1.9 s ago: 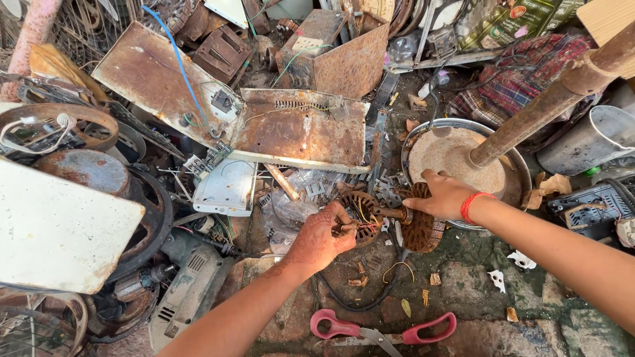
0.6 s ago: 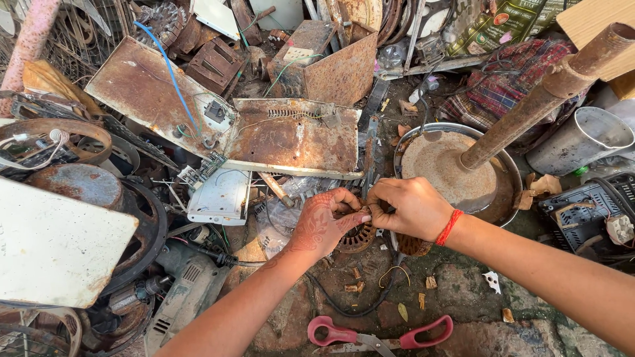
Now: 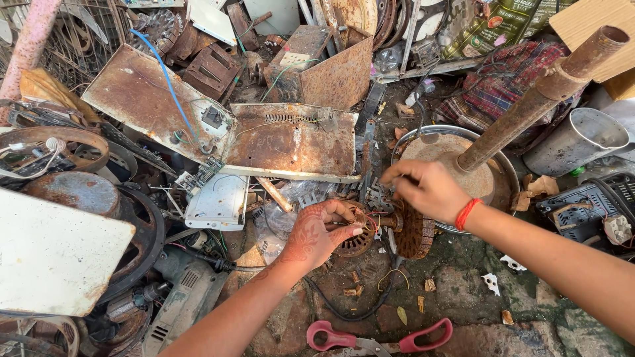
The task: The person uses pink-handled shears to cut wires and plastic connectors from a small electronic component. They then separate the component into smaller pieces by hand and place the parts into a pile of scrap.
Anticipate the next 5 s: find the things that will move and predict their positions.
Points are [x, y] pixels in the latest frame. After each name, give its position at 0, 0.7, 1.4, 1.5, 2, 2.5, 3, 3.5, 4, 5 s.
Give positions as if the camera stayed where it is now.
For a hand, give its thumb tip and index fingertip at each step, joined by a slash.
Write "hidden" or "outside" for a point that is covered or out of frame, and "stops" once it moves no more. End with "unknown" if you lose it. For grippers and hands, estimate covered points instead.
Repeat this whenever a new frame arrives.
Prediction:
copper coil bundle with colored wires: [363, 222] [359, 214] [376, 214] [390, 214] hidden hidden hidden [357, 179] [360, 195] [367, 199]
left hand: [360, 232]/[349, 221] [362, 222]/[349, 216] [375, 229]/[365, 222] [367, 230]/[364, 225] [357, 237]/[351, 221] [336, 213]/[333, 193] [329, 208]/[329, 194] [360, 196]/[352, 177] [364, 203]/[354, 195] [361, 208]/[362, 199]
right hand: [392, 184]/[385, 179] [369, 219]/[367, 210] [389, 197]/[392, 189] [401, 180]/[404, 177] [394, 174]/[395, 180] [379, 193]/[378, 185] [384, 187]/[381, 178] [366, 189]/[363, 183] [372, 206]/[366, 194] [377, 209]/[375, 203]

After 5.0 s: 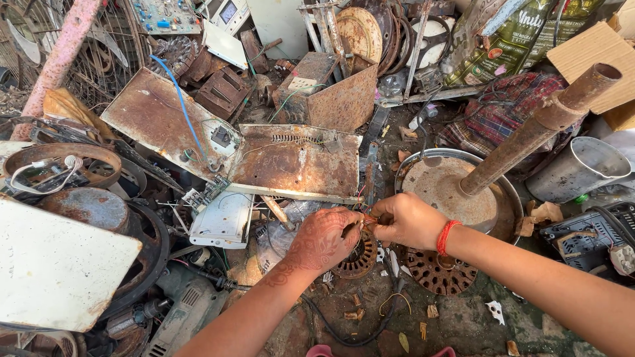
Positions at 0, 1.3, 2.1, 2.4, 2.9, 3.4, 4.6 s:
copper coil bundle with colored wires: [366, 219] [362, 203] [371, 205] [370, 205] [364, 207] [362, 199] [364, 192]
left hand: [360, 229]/[362, 219] [340, 201]/[345, 202] [363, 220]/[357, 209] [362, 221]/[361, 208] [357, 226]/[350, 218] [360, 212]/[354, 205] [324, 185]/[317, 187]
right hand: [377, 230]/[375, 223] [371, 214]/[365, 209] [375, 218]/[368, 199] [375, 217]/[367, 198] [372, 215]/[364, 199] [369, 198]/[363, 196] [374, 186]/[365, 185]

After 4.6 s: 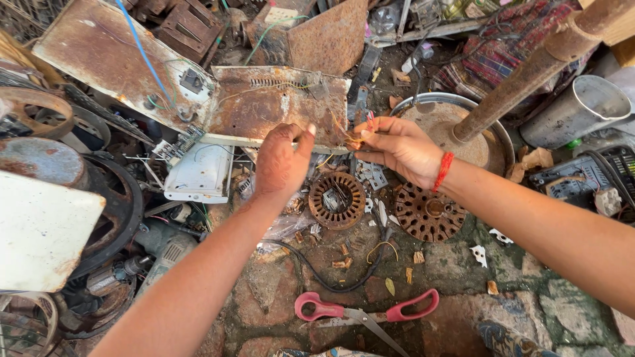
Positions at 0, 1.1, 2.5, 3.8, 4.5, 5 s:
copper coil bundle with colored wires: [354, 141] [334, 157] [339, 173] [337, 168] [341, 172] [347, 171]
left hand: [310, 134]/[303, 136] [331, 169]/[325, 156] [339, 169]/[336, 167] [336, 171]/[331, 160] [339, 170]/[331, 163] [346, 170]/[340, 163]
right hand: [365, 133]/[356, 132] [355, 146]/[353, 141] [350, 169]/[348, 168] [350, 174]/[349, 167] [355, 171]/[353, 164] [359, 170]/[362, 163]

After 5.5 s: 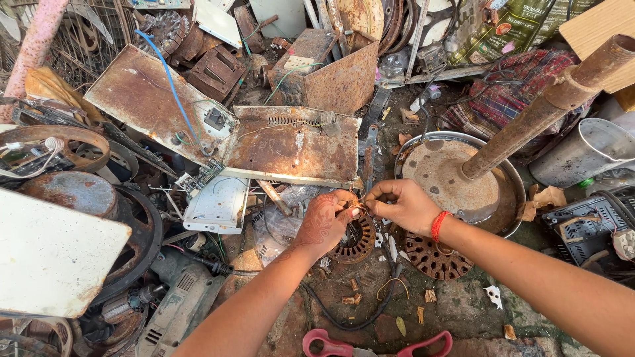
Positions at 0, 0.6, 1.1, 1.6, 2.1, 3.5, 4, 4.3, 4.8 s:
copper coil bundle with colored wires: [359, 208] [360, 211] [363, 208] [355, 209] [351, 212] hidden [355, 227] [328, 227] [341, 217]
left hand: [358, 210]/[354, 201] [360, 216]/[359, 205] [356, 213]/[358, 200] [348, 213]/[351, 201] [345, 216]/[347, 204] [357, 237]/[351, 219] [361, 242]/[346, 223] [333, 242]/[325, 230] [342, 231]/[334, 216]
right hand: [370, 207]/[368, 205] [374, 210]/[373, 206] [383, 196]/[381, 201] [400, 183]/[395, 182] [368, 221]/[365, 215] [388, 243]/[392, 242] [410, 208]/[408, 203] [426, 196]/[419, 187] [355, 220]/[352, 212]

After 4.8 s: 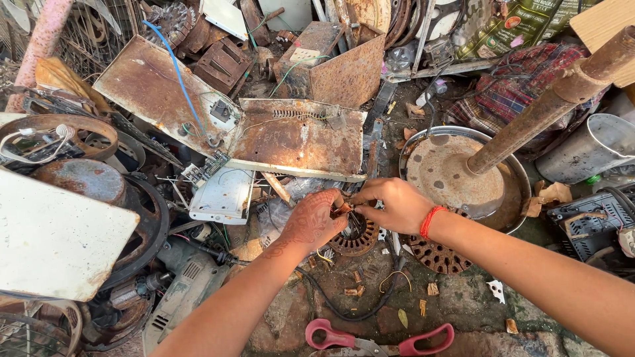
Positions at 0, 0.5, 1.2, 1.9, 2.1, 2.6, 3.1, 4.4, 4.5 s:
copper coil bundle with colored wires: [345, 207] [350, 211] [362, 205] [355, 209] [348, 210] [344, 191] [293, 175] hidden hidden
left hand: [346, 221]/[338, 206] [353, 225]/[342, 211] [367, 217]/[358, 204] [354, 220]/[351, 210] [350, 221]/[344, 208] [359, 198]/[343, 192] [304, 176]/[301, 166] outside outside
right hand: [359, 210]/[356, 202] [364, 211]/[362, 206] [377, 196]/[382, 195] [416, 158]/[418, 160] [373, 202]/[369, 188] [355, 189]/[356, 186] [332, 184]/[334, 181] [354, 168]/[354, 158] [365, 146]/[369, 139]

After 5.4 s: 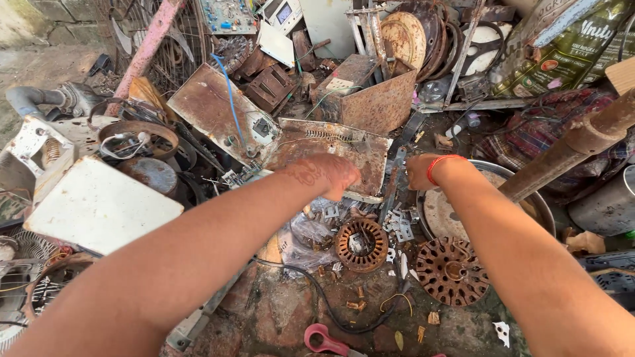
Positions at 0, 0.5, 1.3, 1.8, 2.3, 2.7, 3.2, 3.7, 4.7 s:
bunch of small gray metal plates: [399, 225] [399, 225] [399, 225] [399, 225] [395, 215] [393, 215] [389, 215] [393, 218] [378, 190]
left hand: [333, 193]/[342, 188] [348, 230]/[360, 226] [348, 233]/[366, 232] [366, 200]/[373, 192] [366, 198]/[373, 188] [363, 200]/[371, 189] [361, 201]/[370, 192] [360, 202]/[369, 193] [358, 190]/[369, 188]
right hand: [411, 186]/[413, 173] [439, 185]/[432, 162] [434, 194]/[434, 193] [420, 227]/[407, 196] [405, 237]/[394, 205] [400, 233]/[392, 206] [399, 231]/[386, 206] [397, 231]/[398, 219] [370, 183]/[372, 169]

